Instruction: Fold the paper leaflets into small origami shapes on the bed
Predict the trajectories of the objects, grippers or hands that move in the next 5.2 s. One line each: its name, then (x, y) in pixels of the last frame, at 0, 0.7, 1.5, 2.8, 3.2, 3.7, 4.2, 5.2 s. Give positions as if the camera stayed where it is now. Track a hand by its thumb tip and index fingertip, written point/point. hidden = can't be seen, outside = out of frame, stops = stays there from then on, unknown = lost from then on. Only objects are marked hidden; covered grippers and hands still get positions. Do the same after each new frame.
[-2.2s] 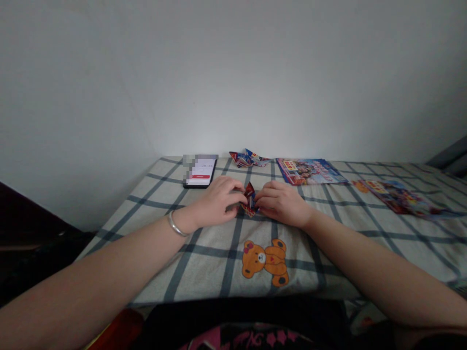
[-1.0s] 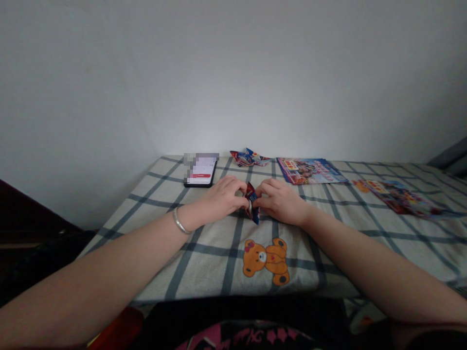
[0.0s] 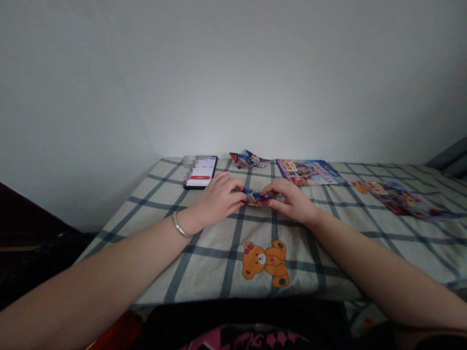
colorful folded paper boat: (256, 198) (270, 167) (264, 160) stops
printed paper leaflet: (309, 172) (309, 172) (309, 172) (309, 172) (312, 170) (311, 170) (296, 180) (252, 204)
left hand: (242, 201)/(243, 200) (238, 200)/(243, 199) (240, 201)/(242, 202) (241, 206)/(248, 202) (240, 207)/(248, 202) (240, 207)/(249, 203) (240, 206)/(248, 199) (242, 210)/(249, 194)
right hand: (264, 203)/(262, 198) (280, 170)/(277, 171) (276, 163)/(276, 164) (286, 186)/(289, 170) (288, 186)/(293, 172) (297, 182)/(301, 185) (280, 198)/(283, 201) (270, 232)/(266, 229)

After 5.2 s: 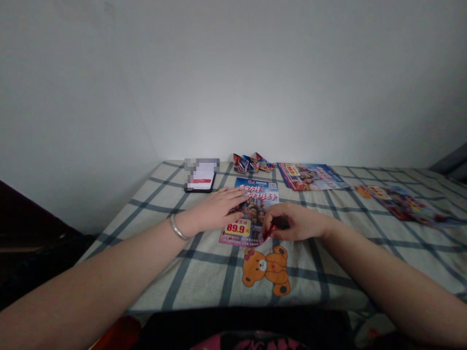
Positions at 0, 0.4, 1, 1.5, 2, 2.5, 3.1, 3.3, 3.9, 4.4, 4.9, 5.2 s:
left hand: (243, 214)/(250, 198) (243, 215)/(249, 207) (245, 211)/(251, 196) (244, 213)/(250, 202) (244, 218)/(248, 198) (244, 217)/(246, 196) (243, 215)/(250, 196) (242, 212)/(248, 194) (237, 201)/(240, 195) (235, 199)/(240, 192) (234, 195)/(236, 191) (234, 195)/(235, 193)
right hand: (271, 238)/(267, 234) (266, 231)/(267, 230) (266, 206)/(270, 208) (269, 202)/(273, 204) (267, 205)/(272, 208) (268, 203)/(272, 206) (268, 207)/(265, 200) (269, 205)/(265, 200) (271, 201)/(269, 196) (275, 196)/(272, 192) stops

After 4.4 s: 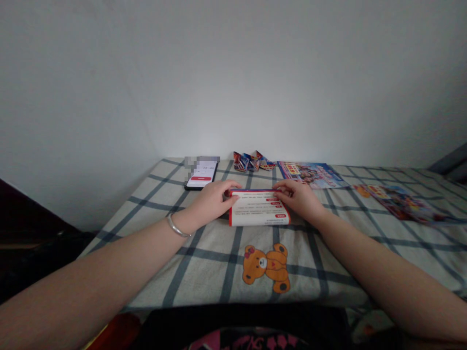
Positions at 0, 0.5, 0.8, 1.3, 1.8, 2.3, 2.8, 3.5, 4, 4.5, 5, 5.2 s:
left hand: (235, 196)/(240, 190) (234, 193)/(236, 189) (234, 192)/(235, 191) (234, 191)/(234, 191) (233, 193)/(234, 195) (234, 193)/(233, 194) (236, 196)/(239, 198) (238, 213)/(238, 202) (250, 221)/(238, 203) (249, 224)/(237, 204) (236, 226)/(239, 201) (231, 225)/(240, 201)
right hand: (275, 194)/(273, 190) (275, 192)/(274, 191) (275, 192)/(274, 191) (275, 193)/(274, 192) (272, 197)/(271, 197) (270, 196)/(266, 197) (267, 199)/(264, 199) (263, 213)/(265, 201) (254, 223)/(265, 204) (255, 225)/(267, 201) (272, 230)/(269, 199) (277, 230)/(270, 199)

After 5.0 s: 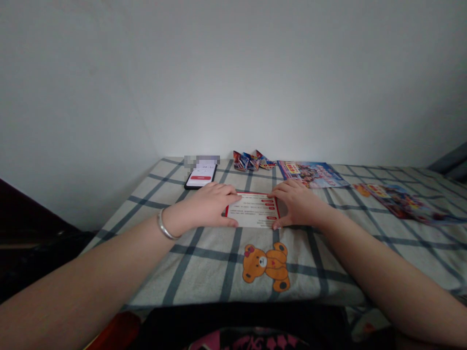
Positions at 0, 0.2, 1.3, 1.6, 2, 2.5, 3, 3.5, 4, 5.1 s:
printed paper leaflet: (252, 210) (253, 210) (253, 207) (252, 197) (254, 194) (253, 193) (249, 186) (251, 188) (251, 192) (252, 192)
left hand: (235, 225)/(239, 201) (231, 224)/(240, 201) (250, 226)/(248, 213) (249, 213)/(244, 213) (254, 207)/(248, 208) (250, 203)/(244, 205) (237, 190)/(235, 195) (240, 191)/(240, 193) (246, 205)/(244, 207) (244, 202)/(242, 204)
right hand: (272, 229)/(268, 198) (277, 229)/(270, 199) (260, 224)/(254, 215) (262, 209)/(261, 211) (260, 207)/(258, 209) (265, 201)/(263, 204) (283, 187)/(281, 189) (270, 193)/(270, 194) (256, 209)/(258, 211) (263, 206)/(263, 207)

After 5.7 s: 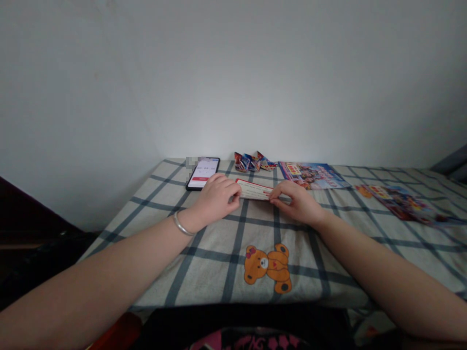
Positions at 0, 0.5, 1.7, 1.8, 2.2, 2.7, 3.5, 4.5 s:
printed paper leaflet: (254, 191) (258, 187) (261, 197) (262, 198) (266, 208) (264, 211) (264, 211) (257, 202)
left hand: (234, 197)/(236, 198) (231, 194)/(233, 196) (246, 216)/(252, 203) (245, 214)/(251, 201) (245, 215)/(255, 202) (246, 211)/(256, 198) (249, 206)/(255, 200) (242, 191)/(244, 191)
right hand: (273, 200)/(273, 202) (283, 192)/(282, 193) (283, 212)/(276, 216) (284, 215)/(276, 218) (279, 217)/(278, 221) (268, 204)/(264, 206) (267, 200)/(265, 200) (266, 196)/(267, 192)

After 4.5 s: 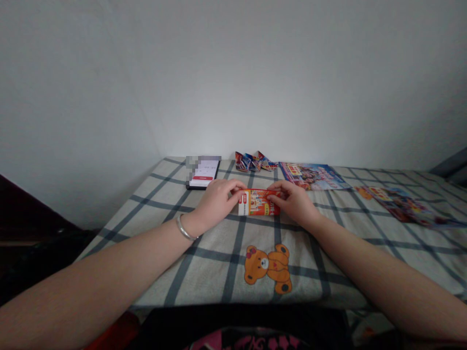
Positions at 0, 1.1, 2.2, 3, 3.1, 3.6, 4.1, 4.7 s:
printed paper leaflet: (258, 202) (260, 209) (269, 195) (261, 209) (261, 209) (254, 203) stops
left hand: (243, 191)/(245, 191) (247, 196)/(250, 196) (249, 200)/(246, 200) (250, 196)/(249, 197) (249, 196)/(249, 196) (240, 190)/(242, 188) (239, 188)/(239, 187) (238, 193)/(239, 193)
right hand: (267, 196)/(268, 193) (262, 200)/(260, 197) (278, 185)/(275, 187) (264, 198)/(262, 201) (264, 198)/(261, 200) (266, 196)/(265, 193) (269, 193)/(268, 192) (270, 193)/(268, 196)

